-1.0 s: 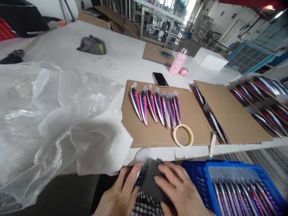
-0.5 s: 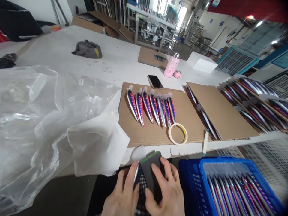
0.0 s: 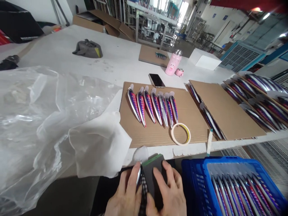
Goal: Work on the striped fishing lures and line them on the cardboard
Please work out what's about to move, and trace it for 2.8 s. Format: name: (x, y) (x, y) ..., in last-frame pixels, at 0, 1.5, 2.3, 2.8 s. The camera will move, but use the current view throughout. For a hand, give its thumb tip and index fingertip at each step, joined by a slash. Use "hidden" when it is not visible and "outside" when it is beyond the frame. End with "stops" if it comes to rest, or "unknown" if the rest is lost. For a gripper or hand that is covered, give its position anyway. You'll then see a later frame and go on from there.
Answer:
gray sanding sponge: (153, 173) (153, 170) (200, 134) (200, 134)
white cloth: (100, 145) (100, 145) (100, 145) (104, 160)
striped fishing lure: (139, 173) (138, 172) (100, 195) (105, 196)
left hand: (135, 182)/(137, 163) (133, 183)/(136, 163) (98, 205)/(98, 180) (98, 209)/(105, 184)
right hand: (155, 186)/(154, 165) (156, 190)/(153, 169) (121, 185)/(120, 171) (120, 192)/(116, 180)

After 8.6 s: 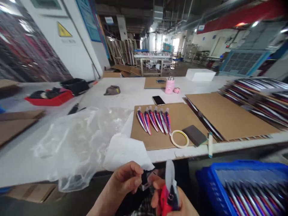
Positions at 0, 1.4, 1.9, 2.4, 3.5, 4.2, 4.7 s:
striped fishing lure: hidden (169, 195) (168, 199) (166, 199) stops
small thin blade: (145, 186) (161, 182) (161, 184) (161, 186) (160, 183) stops
left hand: (141, 177)/(139, 176) (154, 182)/(158, 179) (158, 186)/(159, 187) (158, 188)/(157, 193) (155, 185)/(157, 189) (157, 187)/(161, 183) (156, 185)/(159, 182)

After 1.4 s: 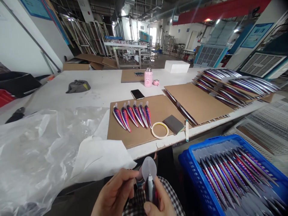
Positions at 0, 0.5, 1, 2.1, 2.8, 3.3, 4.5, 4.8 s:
striped fishing lure: (151, 188) (150, 192) (149, 192) stops
left hand: (132, 182)/(136, 177) (137, 184)/(138, 184) (138, 186)/(137, 191) (134, 183)/(137, 187) (137, 185)/(142, 179) (136, 183)/(139, 179) (137, 182)/(140, 176) (137, 182)/(140, 176)
right hand: (146, 206)/(148, 172) (144, 208)/(149, 175) (144, 209)/(147, 178) (148, 206)/(148, 178) (148, 208)/(147, 177) (150, 211)/(148, 177) (149, 210)/(149, 179) (149, 208)/(148, 179)

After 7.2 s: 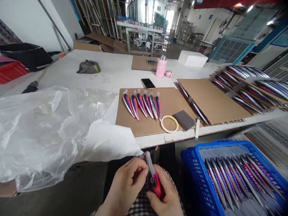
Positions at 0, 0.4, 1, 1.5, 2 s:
left hand: (144, 169)/(145, 177) (143, 170)/(143, 179) (140, 167)/(143, 169) (146, 176)/(151, 174) (141, 173)/(140, 187)
right hand: (155, 192)/(155, 168) (155, 190)/(155, 169) (152, 190)/(151, 167) (150, 189)/(151, 166) (152, 200)/(150, 168)

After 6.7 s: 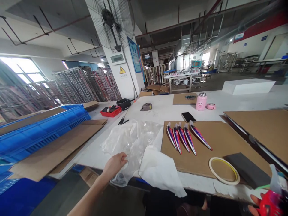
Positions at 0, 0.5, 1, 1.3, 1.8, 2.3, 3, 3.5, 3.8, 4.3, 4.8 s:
small thin blade: hidden hidden (169, 194) (194, 208) (194, 203) (202, 208) (197, 205) (196, 203) (198, 206) (202, 212) hidden
left hand: (127, 159)/(125, 158) (124, 154)/(124, 157) (161, 192)/(158, 204) (188, 205)/(186, 215) (186, 207)/(193, 206) (198, 212)/(197, 215) (194, 210)/(191, 204) (193, 206)/(191, 203) (191, 205)/(189, 206) (195, 214)/outside (192, 208)/(193, 212)

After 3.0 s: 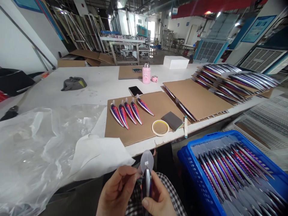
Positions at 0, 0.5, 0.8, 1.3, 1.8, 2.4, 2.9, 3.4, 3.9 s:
striped fishing lure: (147, 182) (149, 181) (148, 184) (149, 183) (146, 187) (146, 189) (147, 185) stops
left hand: (136, 177)/(134, 174) (137, 173)/(135, 171) (136, 172)/(135, 173) (138, 178)/(139, 180) (135, 175)/(136, 178) (137, 178)/(137, 181) (137, 172)/(137, 172) (139, 176)/(141, 168) (139, 173)/(138, 172)
right hand: (146, 204)/(146, 170) (147, 195)/(151, 170) (146, 197)/(149, 173) (144, 197)/(151, 171) (141, 202)/(148, 175) (143, 202)/(148, 176) (148, 199)/(148, 173) stops

